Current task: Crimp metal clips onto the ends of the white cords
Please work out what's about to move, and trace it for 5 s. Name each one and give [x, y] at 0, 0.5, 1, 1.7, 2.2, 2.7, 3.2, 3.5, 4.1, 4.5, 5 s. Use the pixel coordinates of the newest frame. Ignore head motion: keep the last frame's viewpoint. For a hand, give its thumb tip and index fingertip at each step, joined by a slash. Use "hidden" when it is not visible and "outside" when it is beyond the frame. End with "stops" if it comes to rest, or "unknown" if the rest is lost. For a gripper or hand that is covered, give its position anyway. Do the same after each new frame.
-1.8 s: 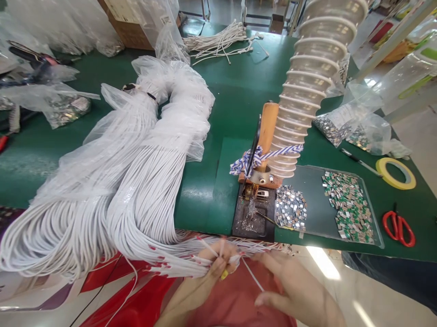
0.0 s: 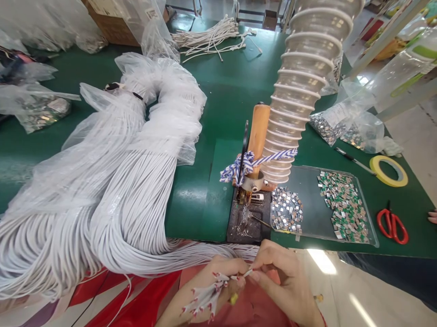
bunch of white cords with red tips: [208, 294] [182, 271] [193, 263] [203, 255] [201, 256] [202, 255] [207, 254] [207, 258] [209, 257] [214, 256] [212, 259]
small metal clip: hidden hidden hidden hidden [288, 219] [257, 242] [243, 243] [255, 241] [258, 238] [248, 235] [244, 234]
left hand: [250, 282]/[246, 304] [224, 260]/[236, 253] [237, 253]/[239, 258] [240, 248]/[243, 256] [240, 251]/[244, 258] [241, 248]/[243, 257] [236, 241]/[239, 251] [235, 239]/[237, 249] [235, 238]/[238, 248] [235, 236]/[238, 246] [234, 234]/[238, 244]
right hand: [251, 270]/[251, 278] [281, 239]/[279, 247] [285, 213]/[284, 218] [288, 215]/[289, 217] [290, 216]/[293, 222] [258, 242]/[258, 242] [246, 241]/[247, 246] [267, 233]/[263, 219] [265, 239]/[260, 243] [253, 234]/[256, 244] [250, 233]/[253, 244]

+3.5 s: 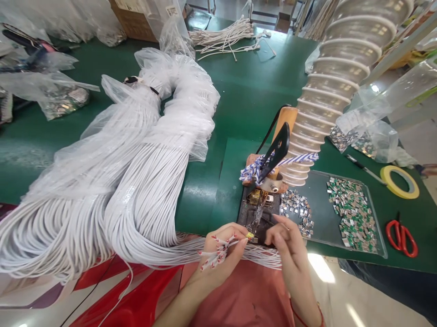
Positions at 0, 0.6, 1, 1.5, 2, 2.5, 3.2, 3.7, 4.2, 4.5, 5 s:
bunch of white cords with red tips: [216, 253] [218, 253] [223, 252] [222, 255] [220, 250] [220, 247] [221, 245] [219, 241] [219, 239] [219, 237] [217, 240]
small metal clip: [264, 241] [267, 238] [257, 235] [254, 233] [256, 234] [254, 234] stops
right hand: [277, 234]/[272, 220] [274, 240]/[269, 244] [262, 234]/[265, 244] [260, 233]/[263, 244] [264, 236]/[265, 243] [259, 240]/[260, 246] [259, 240]/[259, 245] [259, 237]/[260, 244] stops

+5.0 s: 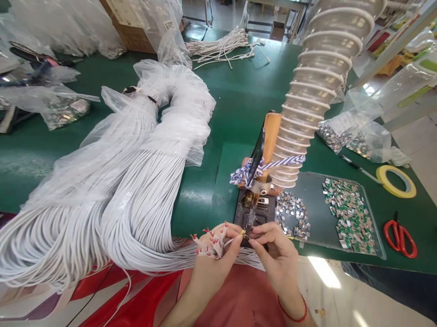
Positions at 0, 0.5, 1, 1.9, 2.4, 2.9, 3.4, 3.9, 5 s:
bunch of white cords with red tips: [212, 244] [213, 245] [212, 246] [236, 299] [217, 303] [201, 259] [213, 263] [214, 261] [217, 259]
small metal clip: hidden hidden hidden hidden hidden hidden hidden [278, 220] [291, 220]
left hand: [238, 235]/[241, 245] [239, 235]/[243, 245] [237, 236]/[240, 246] [263, 296]/[269, 296] [260, 291]/[253, 296] [238, 257]/[241, 259] [250, 261]/[253, 262] [249, 258]/[252, 264] [249, 254]/[251, 262]
right hand: [254, 238]/[254, 247] [251, 237]/[253, 245] [252, 242]/[253, 249] [261, 290]/[256, 289] [256, 288]/[266, 298] [282, 249]/[283, 264] [282, 224]/[281, 228] [283, 221]/[280, 225] [295, 222]/[290, 225]

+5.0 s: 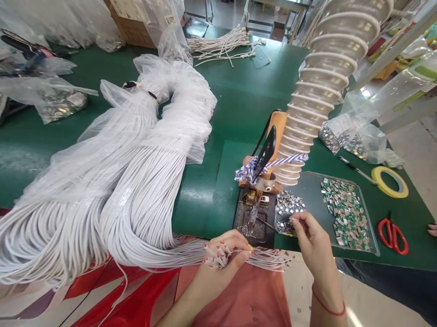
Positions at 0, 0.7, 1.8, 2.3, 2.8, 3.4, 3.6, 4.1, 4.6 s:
bunch of white cords with red tips: [218, 255] [213, 255] [218, 245] [217, 247] [218, 242] [222, 236] [221, 236] stops
small metal clip: [291, 218] [253, 243] [256, 234] [251, 233] [259, 234] [248, 234] stops
left hand: [249, 250]/[252, 258] [242, 246]/[246, 254] [240, 233]/[244, 244] [241, 232]/[245, 244] [241, 232]/[245, 243] stops
right hand: [294, 220]/[289, 222] [256, 244]/[253, 247] [265, 235]/[261, 240] [257, 233]/[256, 243] [265, 235]/[262, 242] [254, 237]/[252, 243] stops

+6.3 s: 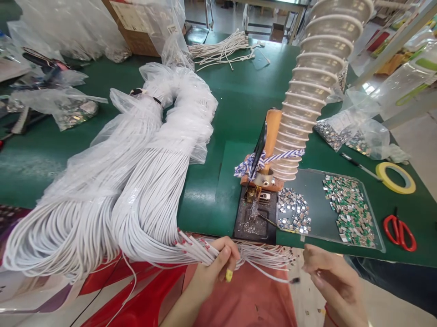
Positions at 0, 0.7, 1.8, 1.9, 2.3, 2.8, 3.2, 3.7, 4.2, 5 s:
bunch of white cords with red tips: [199, 251] [221, 251] [227, 282] [228, 285] [218, 263] [212, 237] [210, 240] [211, 241] [215, 238] [217, 238]
small metal clip: hidden hidden hidden hidden hidden [281, 211] [281, 219] [258, 242] [250, 245] [252, 238]
left hand: [230, 245]/[238, 261] [240, 252]/[249, 266] [257, 266]/[250, 288] [257, 267]/[245, 287] [257, 258]/[258, 264] [250, 240]/[251, 246] [247, 239]/[251, 246] [251, 244]/[254, 251] [252, 246]/[251, 255] [246, 240]/[249, 250]
right hand: [311, 270]/[305, 273] [247, 264]/[235, 270] [251, 266]/[260, 268] [252, 263]/[259, 271] [259, 253]/[260, 268] [284, 209]/[283, 214] [288, 223]/[278, 221] [260, 242]/[261, 250] [257, 248]/[251, 251] [257, 239]/[252, 244]

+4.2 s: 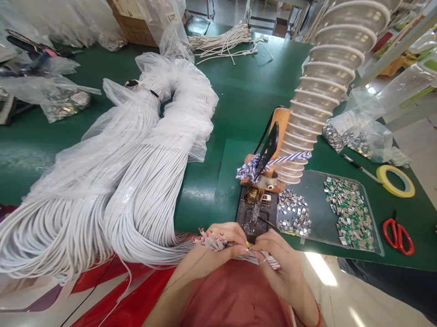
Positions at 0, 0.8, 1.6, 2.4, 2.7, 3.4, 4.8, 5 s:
bunch of white cords with red tips: [214, 241] [216, 240] [222, 237] [223, 238] [223, 239] [221, 243] [219, 230] [216, 229]
small metal clip: [251, 248] [252, 241] [253, 232] [258, 230] [252, 232] stops
left hand: [252, 250]/[251, 258] [246, 243]/[249, 254] [244, 232]/[246, 243] [243, 232]/[246, 244] [243, 231]/[245, 243] [242, 231]/[246, 243] [243, 229]/[245, 243] [242, 227]/[245, 240]
right hand: [257, 251]/[251, 255] [257, 242]/[252, 247] [259, 233]/[259, 241] [264, 232]/[264, 239] [258, 236]/[257, 243] stops

